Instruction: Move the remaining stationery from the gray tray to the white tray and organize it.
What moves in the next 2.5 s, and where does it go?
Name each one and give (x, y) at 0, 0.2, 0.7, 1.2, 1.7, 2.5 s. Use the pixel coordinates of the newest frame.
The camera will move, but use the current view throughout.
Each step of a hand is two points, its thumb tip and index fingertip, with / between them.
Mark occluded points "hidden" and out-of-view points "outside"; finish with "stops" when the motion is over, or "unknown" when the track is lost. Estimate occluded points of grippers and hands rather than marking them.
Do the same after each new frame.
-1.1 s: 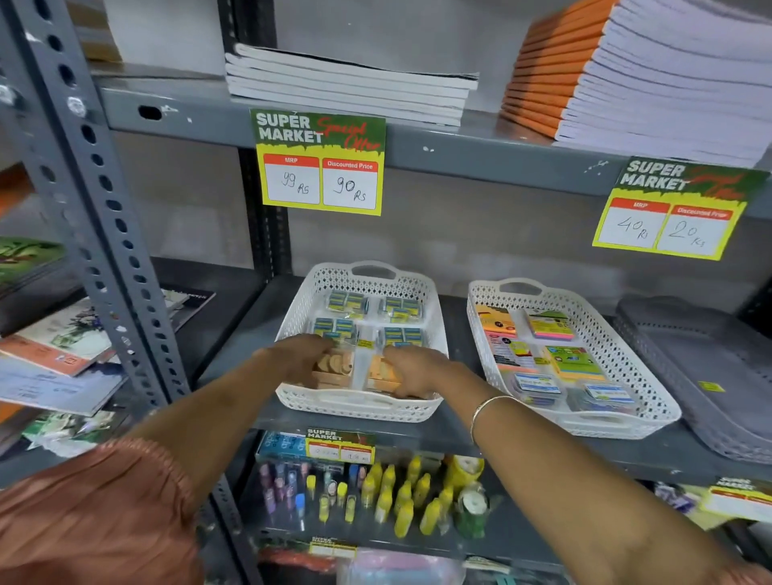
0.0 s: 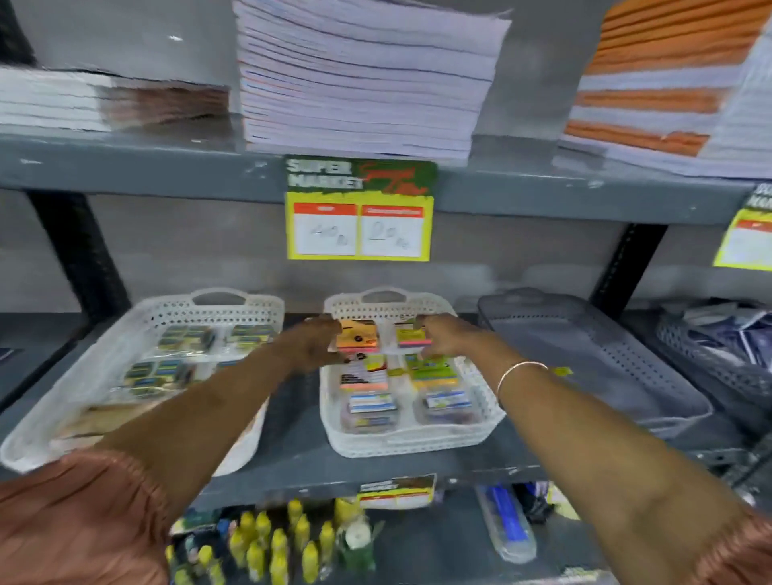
left hand: (348, 352)/(341, 324) (374, 382)/(366, 346) (372, 393)/(375, 351) (380, 366)/(374, 325) (167, 379)/(169, 331) (150, 399)/(171, 366)
right hand: (420, 354)/(417, 326) (436, 381)/(427, 344) (435, 389)/(418, 349) (412, 355)/(403, 320) (250, 365)/(252, 340) (236, 397)/(242, 360)

